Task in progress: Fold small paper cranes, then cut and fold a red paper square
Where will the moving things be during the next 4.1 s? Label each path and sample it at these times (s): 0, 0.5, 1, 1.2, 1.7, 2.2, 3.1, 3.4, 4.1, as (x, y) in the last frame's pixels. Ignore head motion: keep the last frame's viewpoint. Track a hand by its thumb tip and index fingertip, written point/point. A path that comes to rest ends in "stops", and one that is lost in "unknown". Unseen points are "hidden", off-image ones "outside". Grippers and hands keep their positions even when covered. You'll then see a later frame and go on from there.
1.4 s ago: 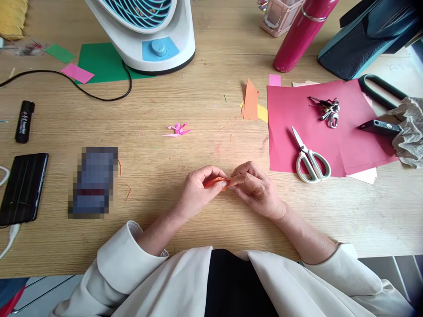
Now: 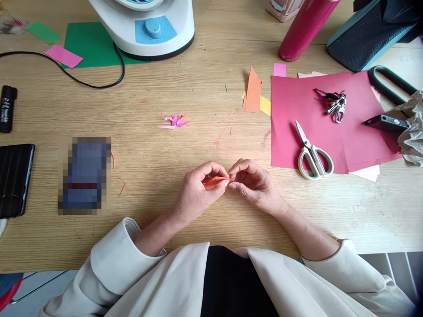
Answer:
orange folded paper: (217, 181) (218, 182) (218, 181) (219, 177) (223, 177) (223, 180) (226, 185) (231, 179) (232, 177)
left hand: (227, 181)/(226, 182) (226, 182)/(228, 182) (227, 181)/(223, 178) (227, 180)/(222, 175) (229, 179)/(223, 178) (231, 178)/(224, 180) (228, 174)/(225, 180) (231, 173)/(226, 176) (227, 170)/(221, 175)
right hand: (231, 187)/(233, 179) (230, 184)/(232, 179) (232, 174)/(233, 182) (232, 176)/(232, 179) (229, 181)/(231, 179) stops

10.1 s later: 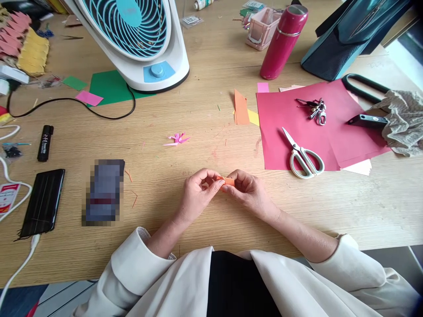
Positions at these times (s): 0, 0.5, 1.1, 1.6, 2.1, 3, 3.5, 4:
right hand: (221, 189)/(227, 188) (226, 184)/(229, 180) (231, 183)/(232, 186) (228, 183)/(231, 182) (228, 185)/(231, 187) (226, 187)/(230, 190) (228, 186)/(230, 190) (229, 184)/(232, 190)

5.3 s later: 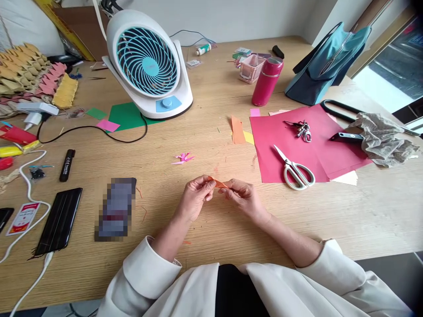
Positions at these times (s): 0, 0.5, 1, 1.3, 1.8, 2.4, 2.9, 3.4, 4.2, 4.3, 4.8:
orange folded paper: (219, 184) (214, 183) (217, 192) (220, 195) (220, 197) (221, 191) (217, 195) (216, 196) (217, 200) (216, 199) (220, 203)
left hand: (218, 183)/(217, 182) (216, 181)/(213, 182) (214, 182)/(217, 174) (217, 184)/(223, 182) (220, 185)/(223, 181) (222, 187)/(219, 189) (216, 183)/(213, 190) (220, 185)/(216, 188) (216, 184)/(216, 192) (216, 183)/(214, 192) (218, 189)/(219, 190)
right hand: (222, 189)/(217, 191) (229, 192)/(219, 179) (227, 194)/(218, 189) (228, 192)/(221, 190) (228, 190)/(223, 191) (218, 199)/(225, 204) (220, 211)/(226, 213) (226, 201)/(221, 196) (226, 200)/(220, 201) stops

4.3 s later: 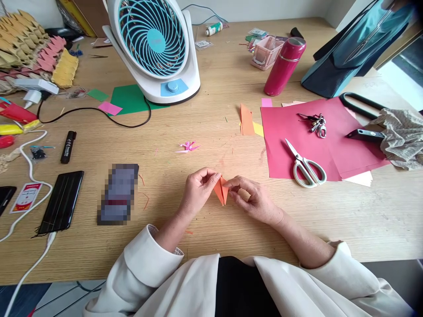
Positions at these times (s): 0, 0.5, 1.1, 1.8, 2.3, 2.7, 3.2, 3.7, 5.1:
orange folded paper: (221, 190) (224, 195) (227, 199) (230, 197) (229, 194) (228, 194) (229, 198) stops
left hand: (222, 174)/(219, 183) (223, 180)/(224, 182) (222, 199)/(227, 200) (223, 194)/(224, 198) (221, 200)/(229, 195) (220, 204)/(230, 195) (221, 210)/(228, 199) (219, 210)/(229, 199) (220, 213)/(231, 197)
right hand: (232, 193)/(225, 190) (231, 194)/(226, 193) (234, 200)/(230, 200) (237, 193)/(237, 195) (236, 194)/(232, 194) (240, 201)/(231, 196) (244, 208)/(231, 198) stops

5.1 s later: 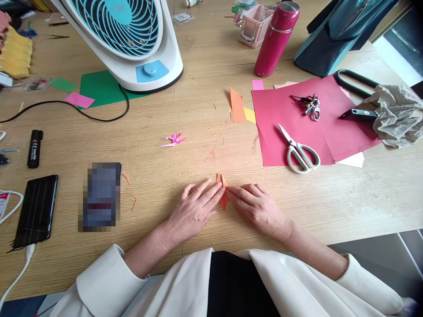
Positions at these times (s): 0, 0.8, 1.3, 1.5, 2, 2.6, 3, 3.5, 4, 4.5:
orange folded paper: (223, 191) (221, 191) (222, 187) (227, 186) (223, 170) (223, 164) (221, 168) (222, 168) (214, 169) (221, 186)
left hand: (214, 208)/(224, 190) (221, 210)/(227, 184) (215, 182)/(216, 174) (222, 177)/(222, 179) (224, 165)/(221, 166) (223, 167)/(221, 169) (223, 171)/(219, 175) (221, 168)/(219, 172) (221, 171)/(213, 168) (214, 186)/(222, 180)
right hand: (236, 203)/(224, 194) (235, 203)/(223, 194) (235, 199)/(225, 192) (241, 194)/(232, 184) (225, 179)/(232, 177) (226, 160)/(230, 166) (223, 167)/(227, 171) (224, 166)/(231, 171) (226, 179)/(222, 171) (226, 191)/(224, 190)

